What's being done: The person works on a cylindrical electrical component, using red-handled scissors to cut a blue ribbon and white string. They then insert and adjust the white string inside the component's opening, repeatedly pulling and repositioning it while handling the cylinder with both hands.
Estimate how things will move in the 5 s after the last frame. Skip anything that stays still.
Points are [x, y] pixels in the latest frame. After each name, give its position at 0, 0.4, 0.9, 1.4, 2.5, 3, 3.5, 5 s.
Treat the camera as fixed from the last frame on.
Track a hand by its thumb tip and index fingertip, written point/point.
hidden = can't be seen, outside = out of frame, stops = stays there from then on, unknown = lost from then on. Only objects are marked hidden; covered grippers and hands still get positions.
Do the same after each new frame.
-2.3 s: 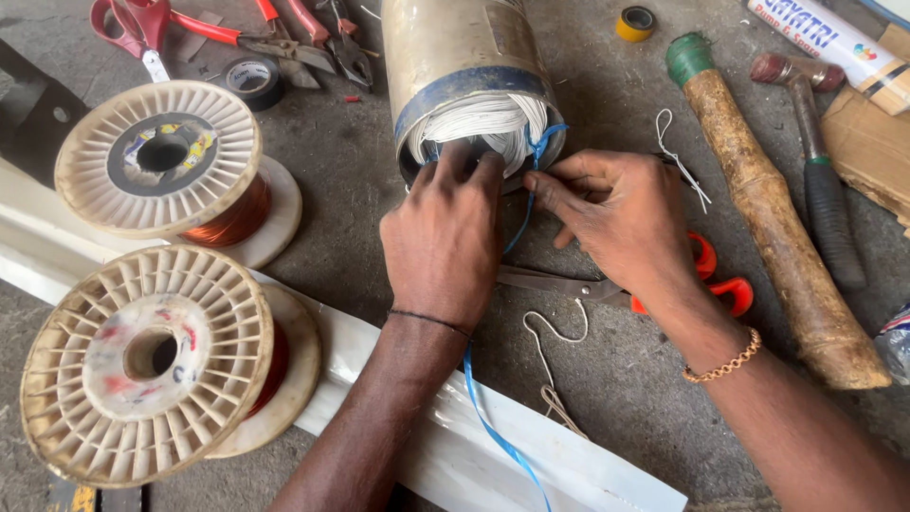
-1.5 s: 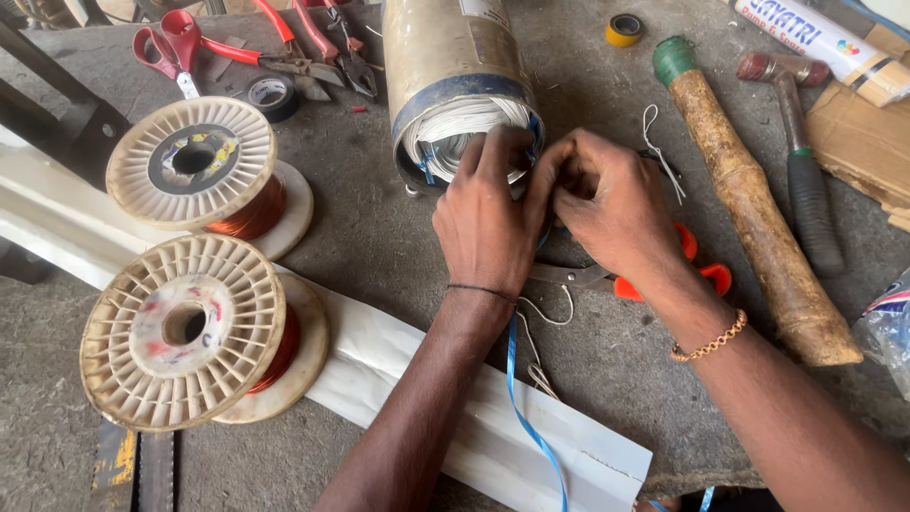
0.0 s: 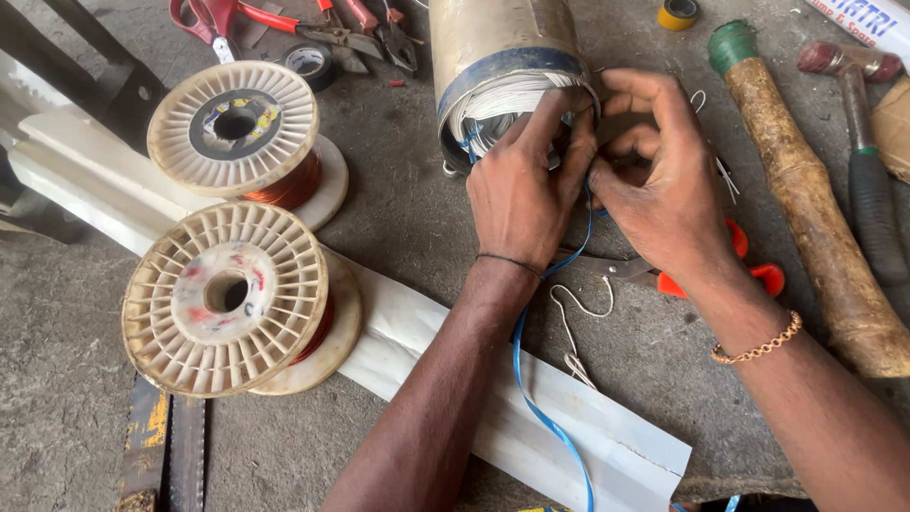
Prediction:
blue ribbon: [518, 341] [532, 335] [530, 342] [546, 315] [544, 314] [534, 300] [545, 315] [533, 332]
left hand: [592, 131]/[574, 99] [595, 126]/[580, 92] [605, 141]/[575, 114] [546, 139]/[520, 136] [531, 112]/[515, 116] [544, 120]/[528, 136] [554, 113]/[535, 128] [571, 117]/[539, 122]
right hand: [594, 174]/[610, 81] [586, 176]/[605, 85] [576, 170]/[601, 120] [602, 144]/[607, 153] [608, 161]/[609, 164] [596, 165]/[602, 166] [579, 167]/[579, 177] [589, 168]/[583, 167]

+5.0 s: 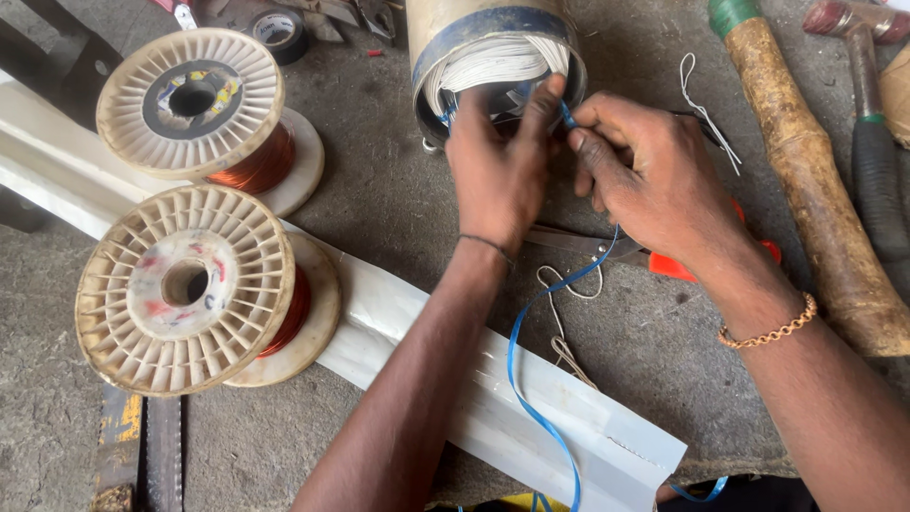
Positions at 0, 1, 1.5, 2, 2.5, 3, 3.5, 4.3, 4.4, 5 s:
cylindrical motor stator with white windings: [491, 46] [490, 25] [490, 11] [494, 9] [489, 12] stops
blue ribbon: [519, 316] [522, 311] [524, 297] [504, 299] [500, 295] [499, 292] [498, 303] [520, 297] [522, 295] [544, 301]
left hand: [557, 87]/[524, 93] [527, 119]/[530, 110] [548, 136]/[527, 85] [484, 151]/[477, 123] [479, 146]/[466, 139] [461, 145]/[469, 122] [449, 146]/[470, 122] [465, 149]/[470, 116] [470, 147]/[467, 122] [472, 144]/[469, 117]
right hand: [577, 142]/[570, 142] [580, 135]/[571, 137] [578, 137]/[571, 136] [542, 160]/[535, 118] [533, 134]/[535, 112] [541, 126]/[539, 108] [555, 150]/[526, 137] [511, 150]/[517, 116] [513, 152]/[519, 118] [509, 153]/[522, 126]

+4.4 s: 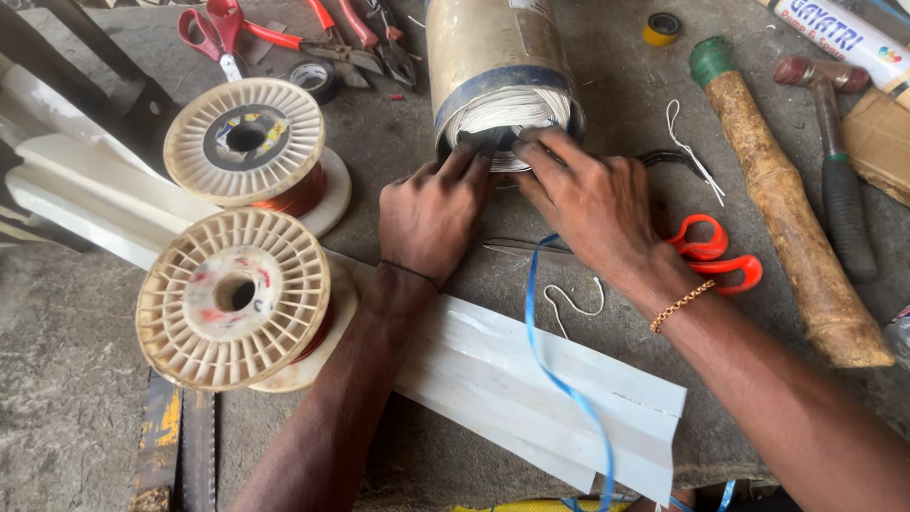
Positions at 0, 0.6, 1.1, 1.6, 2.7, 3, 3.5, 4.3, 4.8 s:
cylindrical motor stator with white windings: [500, 74] [500, 70] [503, 70] [504, 72] [502, 67] [502, 67] [499, 103] [510, 113] [511, 113]
blue ribbon: [530, 313] [551, 319] [543, 317] [539, 319] [533, 311] stops
left hand: [482, 180]/[480, 158] [485, 177]/[483, 154] [472, 171]/[484, 150] [471, 174]/[484, 145] [461, 151]/[464, 145] [469, 150]/[394, 60] [470, 142]/[429, 96] [483, 181]/[460, 83] [477, 146]/[455, 92]
right hand: [521, 184]/[526, 155] [518, 186]/[529, 162] [523, 175]/[519, 155] [545, 187]/[522, 144] [627, 104]/[589, 96] [573, 133]/[587, 42] [524, 139]/[575, 59] [528, 171]/[571, 64] [536, 147]/[557, 105]

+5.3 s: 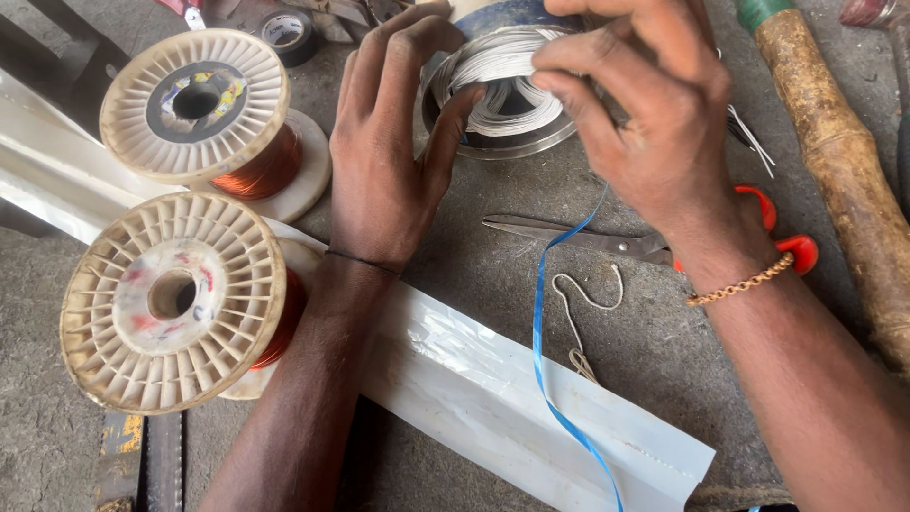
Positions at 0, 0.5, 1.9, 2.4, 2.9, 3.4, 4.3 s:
cylindrical motor stator with white windings: [500, 60] [504, 60] [510, 43] [516, 55] stops
left hand: [475, 92]/[440, 35] [482, 81]/[451, 38] [550, 77]/[569, 102] [579, 85]/[579, 112] [575, 77]/[574, 108] [566, 78]/[581, 111] [578, 76]/[576, 100]
right hand: [532, 78]/[544, 74] [532, 65]/[554, 68] [649, 30]/[640, 16] [645, 32]/[635, 19] [636, 40]/[622, 27] [620, 48]/[611, 38] [622, 55]/[612, 43]

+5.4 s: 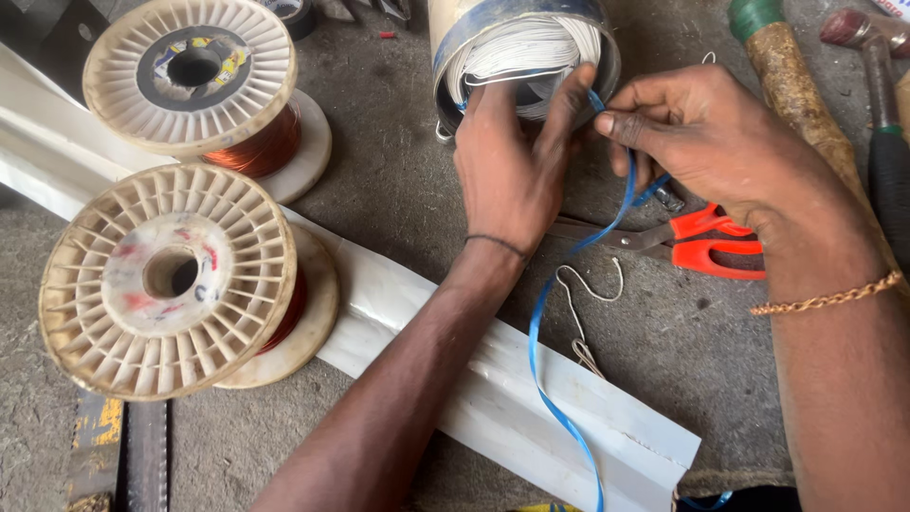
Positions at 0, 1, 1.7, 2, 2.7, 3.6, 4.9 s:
cylindrical motor stator with white windings: [520, 43] [516, 41] [521, 27] [520, 31] [527, 23] [527, 33] [531, 7]
blue ribbon: [540, 302] [548, 325] [570, 330] [528, 305] [541, 308] [549, 314] [521, 299]
left hand: [579, 74]/[551, 78] [565, 69]/[546, 68] [572, 70]/[530, 73] [565, 101]/[557, 107] [570, 129]/[592, 85] [572, 113]/[569, 90] [578, 134]/[591, 104]
right hand: [602, 127]/[600, 144] [610, 139]/[609, 162] [606, 154]/[602, 158] [596, 130]/[595, 134] [595, 132]/[578, 130] [612, 134]/[602, 118] [601, 107]/[595, 105]

